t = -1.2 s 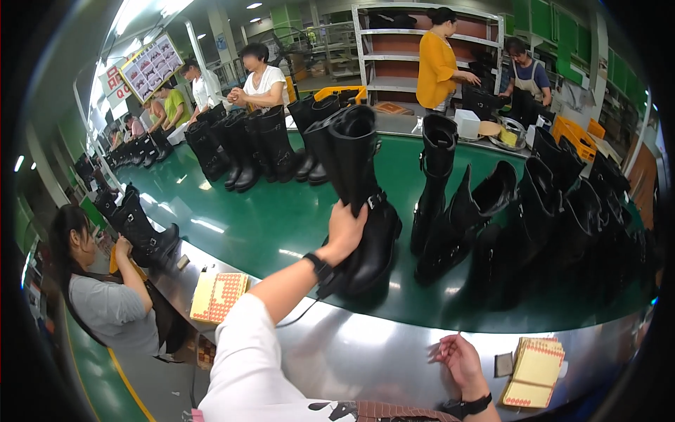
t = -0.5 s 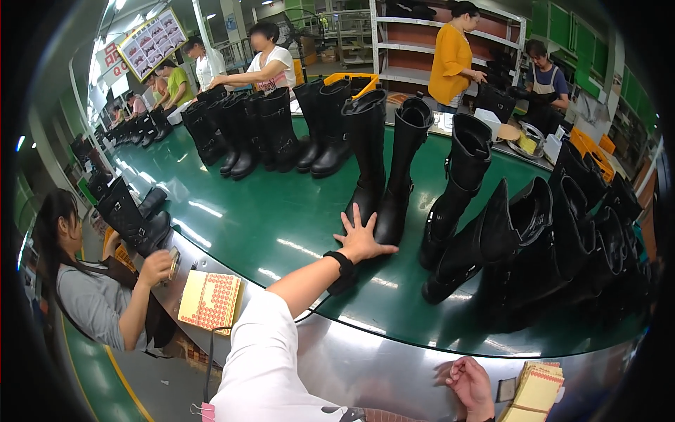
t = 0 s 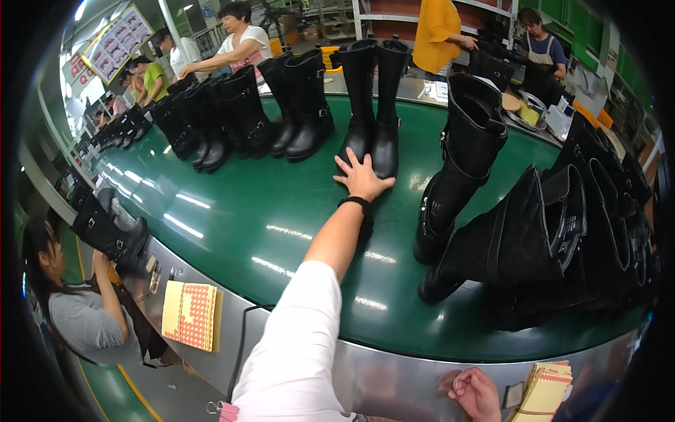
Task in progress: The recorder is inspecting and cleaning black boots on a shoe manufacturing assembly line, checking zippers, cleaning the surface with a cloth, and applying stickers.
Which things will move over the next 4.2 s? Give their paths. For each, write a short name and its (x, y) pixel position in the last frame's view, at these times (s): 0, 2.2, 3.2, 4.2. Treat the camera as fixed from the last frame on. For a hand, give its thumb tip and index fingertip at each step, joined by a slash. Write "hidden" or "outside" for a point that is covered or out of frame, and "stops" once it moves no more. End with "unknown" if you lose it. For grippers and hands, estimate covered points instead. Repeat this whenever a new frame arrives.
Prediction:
tall black buckled boot: (360, 105) (334, 102) stops
tall black buckled boot: (387, 108) (362, 105) stops
tall black buckled boot: (309, 105) (301, 387) outside outside
small dark cleaning pad: (514, 395) (514, 395) outside outside
left hand: (391, 182)/(366, 156) (166, 333)/(171, 328) outside outside
right hand: (473, 375)/(462, 379) outside/(426, 414) outside/(472, 417) outside

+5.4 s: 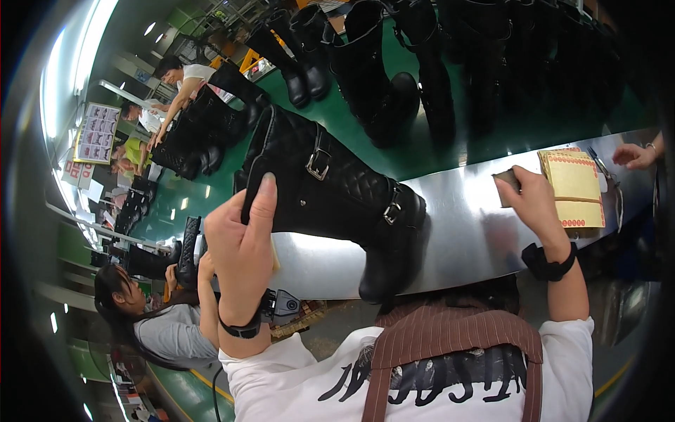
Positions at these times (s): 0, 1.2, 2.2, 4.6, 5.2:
tall black buckled boot: (337, 200) (290, 174) (256, 90) (238, 96) (238, 96)
small dark cleaning pad: (507, 187) (530, 184) stops
left hand: (268, 181)/(266, 217) (331, 251)/(294, 220) (275, 125)/(275, 113) (394, 266)/(379, 236) (392, 264)/(379, 235)
right hand: (500, 182)/(514, 185) (536, 211)/(547, 179) (503, 255)/(504, 243) unknown

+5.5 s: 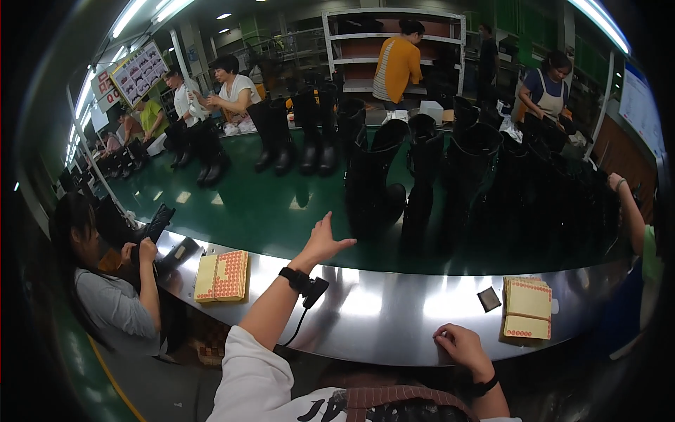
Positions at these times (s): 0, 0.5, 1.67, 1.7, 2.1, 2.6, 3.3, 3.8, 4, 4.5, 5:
black quilted zip boot: (352, 135) (352, 135) (349, 280) (351, 282) (355, 283) (389, 284) (360, 276) (352, 282) (361, 284) (358, 297) (345, 273)
black quilted zip boot: (373, 179) (368, 166) (499, 272) (506, 273) (504, 284) (509, 281) stops
left hand: (354, 243)/(333, 216) (374, 170)/(364, 157) (342, 315)/(328, 299) (340, 316)/(321, 304) (353, 319)/(292, 334) (369, 315)/(348, 273) (331, 290)/(332, 266) (339, 245)/(331, 247) (344, 264)/(334, 257) (276, 398)/(299, 391) (298, 288)/(270, 266)
right hand: (439, 339)/(439, 336) (440, 337)/(442, 335) (464, 318)/(473, 302) (475, 314)/(482, 301) (470, 334)/(487, 315) (446, 335)/(451, 333) (371, 258)/(385, 265) (370, 327)/(382, 331) (401, 302)/(411, 276) (411, 257)/(405, 239) (397, 251)/(391, 235)

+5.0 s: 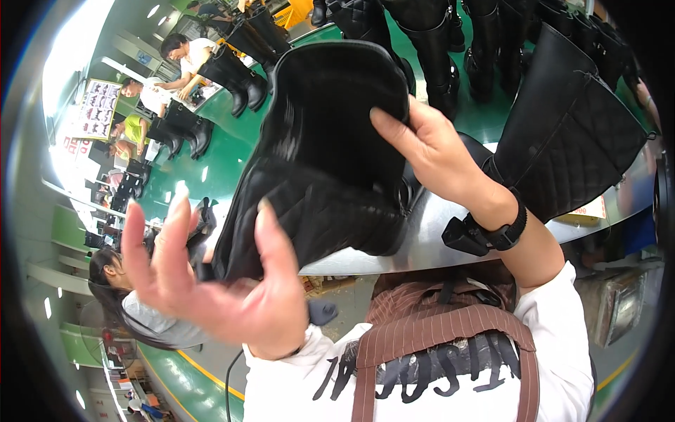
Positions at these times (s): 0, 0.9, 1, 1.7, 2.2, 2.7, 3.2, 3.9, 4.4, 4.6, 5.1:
black quilted zip boot: (327, 174) (329, 168) (342, 160) (291, 160) stops
black quilted zip boot: (554, 137) (554, 137) (554, 137) (557, 133) (557, 158) (551, 143) (550, 147) (542, 146) (541, 144) (541, 139) (520, 142)
left hand: (245, 217)/(175, 209) (395, 239)/(379, 217) (392, 236)/(375, 217) (354, 241)/(329, 232) (504, 176)/(481, 107) (482, 191)/(474, 148) (484, 212)/(478, 214) (480, 211)/(476, 227) (491, 198)/(490, 223) (492, 193)/(492, 218) (495, 195)/(495, 219)
right hand: (378, 125)/(367, 108) (393, 206)/(401, 224) (391, 177)/(402, 207) (618, 175)/(618, 149) (580, 283)/(596, 269) (555, 219)/(578, 152) (504, 233)/(512, 206) (496, 224)/(503, 204) (494, 230)/(501, 204) (514, 224)/(536, 179) (553, 116)/(579, 82)

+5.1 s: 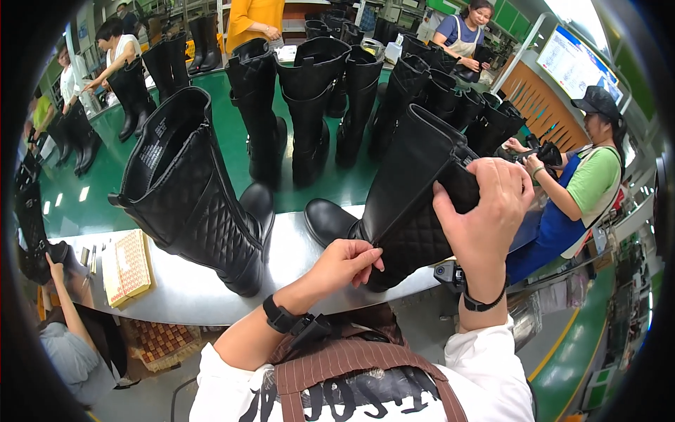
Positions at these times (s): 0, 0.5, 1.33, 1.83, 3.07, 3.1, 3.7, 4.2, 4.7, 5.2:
black quilted zip boot: (200, 206) (200, 206) (200, 206) (200, 206) (196, 202) (192, 204) (227, 252) (237, 246) (232, 250) (225, 254)
black quilted zip boot: (406, 206) (420, 203) (404, 209) (408, 204) (406, 205) (409, 204) (378, 233) (391, 218) stops
small metal thread snips: hidden hidden hidden hidden hidden hidden (491, 218) (491, 218) (482, 218) (551, 197)
left hand: (380, 249)/(379, 269) (382, 245)/(382, 265) (271, 323)/(273, 317) (254, 273)/(286, 257) (254, 275)/(235, 252) (255, 272)/(241, 253) (269, 277)/(287, 259) (257, 279)/(279, 265) (247, 281)/(259, 267) (244, 280)/(256, 265)
right hand: (441, 187)/(469, 163) (378, 278)/(390, 247) (372, 293)/(374, 251) (372, 288)/(376, 259) (364, 289)/(368, 256) (362, 287)/(366, 257) (367, 268)/(351, 250) (371, 262)/(370, 285) (482, 230)/(490, 225) (548, 198)/(543, 193)

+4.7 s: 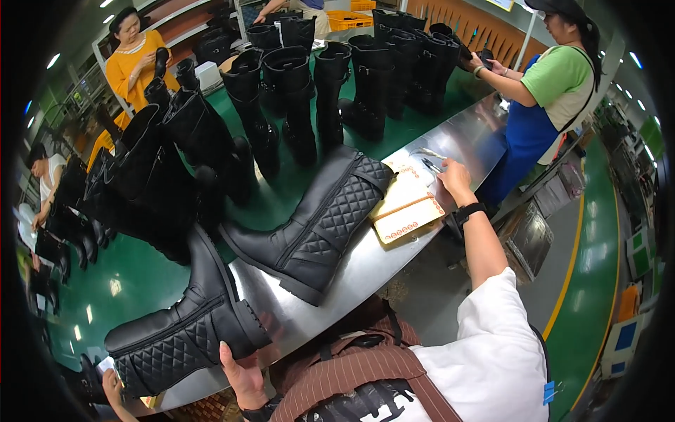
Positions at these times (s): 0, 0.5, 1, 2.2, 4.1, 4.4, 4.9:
black quilted zip boot: (190, 327) (187, 334) (178, 343) (168, 360) (163, 384) (169, 382) (174, 357)
small metal thread snips: (432, 164) (494, 110) hidden (233, 299) (256, 344) (300, 361) (479, 130)
left hand: (217, 344)/(227, 323) (215, 344)/(223, 324) (246, 346)/(237, 325) (248, 364)/(241, 334) (274, 366)/(261, 345) (277, 368)/(275, 345) (253, 356)/(233, 339)
right hand: (439, 174)/(445, 165) (492, 112)/(483, 109) (376, 254)/(365, 243) (254, 305)/(262, 298) (256, 329)/(249, 326) (288, 355)/(294, 353) (486, 138)/(490, 123)

